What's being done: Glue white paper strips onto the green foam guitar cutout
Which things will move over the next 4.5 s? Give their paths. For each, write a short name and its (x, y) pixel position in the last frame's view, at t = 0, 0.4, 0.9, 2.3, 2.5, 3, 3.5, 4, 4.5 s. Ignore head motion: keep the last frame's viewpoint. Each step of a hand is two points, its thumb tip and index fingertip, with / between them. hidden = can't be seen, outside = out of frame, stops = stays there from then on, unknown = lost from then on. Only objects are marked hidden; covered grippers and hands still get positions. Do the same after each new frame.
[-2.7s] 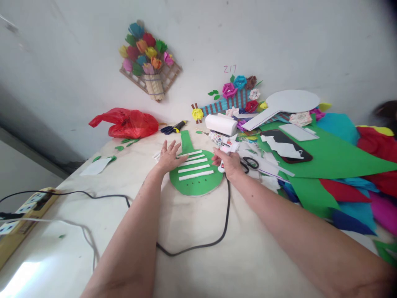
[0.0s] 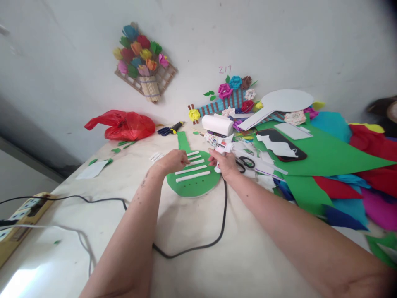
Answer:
white hot glue gun: (221, 147) (221, 146) (222, 146) (221, 146) (221, 146) (220, 146) (220, 146) (216, 144) (212, 144)
left hand: (183, 163)/(190, 166) (183, 163)/(191, 166) (184, 153)/(185, 147) (192, 157)/(188, 145) (193, 158)/(189, 147) unknown
right hand: (209, 149)/(211, 154) (209, 149)/(211, 155) (209, 150)/(211, 154) (209, 150)/(211, 156) (209, 149)/(211, 155) (209, 149)/(211, 155) (209, 150)/(210, 154) (205, 147)/(206, 151) (202, 148)/(203, 151)

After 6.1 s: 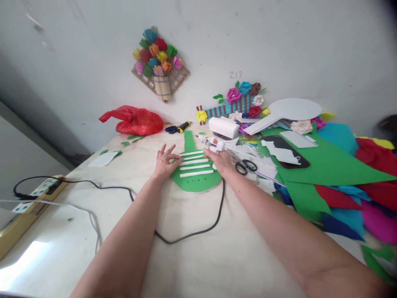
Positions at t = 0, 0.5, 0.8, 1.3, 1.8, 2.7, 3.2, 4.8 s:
white hot glue gun: (214, 145) (215, 144) (216, 144) (215, 144) (208, 150) stops
right hand: (205, 150)/(205, 152) (206, 149)/(206, 152) (207, 148)/(208, 153) (206, 155)/(207, 153) (207, 166)/(208, 163) (206, 164)/(206, 161) stops

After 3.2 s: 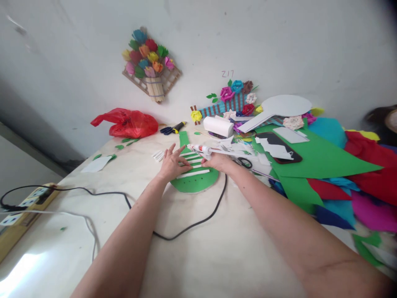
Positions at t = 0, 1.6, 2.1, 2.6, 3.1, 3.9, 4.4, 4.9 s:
white hot glue gun: (202, 150) (202, 150) (202, 150) (203, 149) (205, 147) (210, 143) (209, 144) (206, 146)
left hand: (190, 168)/(189, 167) (192, 168)/(188, 166) (189, 165)/(185, 165) (181, 169)/(178, 167) unknown
right hand: (203, 164)/(201, 161) (202, 164)/(201, 158) (201, 163)/(200, 157) (203, 165)/(203, 162) (202, 161)/(202, 155) (202, 153)/(204, 155) (202, 154)/(204, 155) (201, 156)/(202, 151)

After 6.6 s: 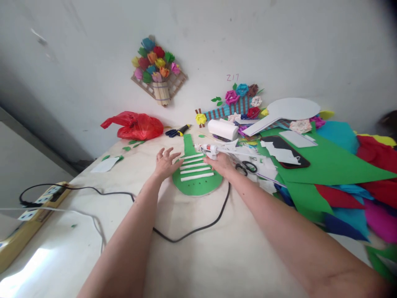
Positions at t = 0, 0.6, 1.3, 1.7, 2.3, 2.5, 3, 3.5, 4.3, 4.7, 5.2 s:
white hot glue gun: (209, 150) (210, 150) (210, 150) (210, 150) (212, 148) (213, 147) (214, 147) (216, 146) (213, 150) stops
white paper strip: (194, 161) (194, 161) (194, 161) (194, 161) (194, 161) (194, 161) (195, 158) (194, 148) (181, 147) stops
left hand: (183, 161)/(181, 155) (184, 165)/(182, 158) (181, 169)/(181, 167) (181, 168)/(181, 167) (183, 160)/(182, 160) (186, 160)/(184, 160) (188, 162)/(188, 162) (187, 156)/(185, 157) (182, 152)/(183, 152) stops

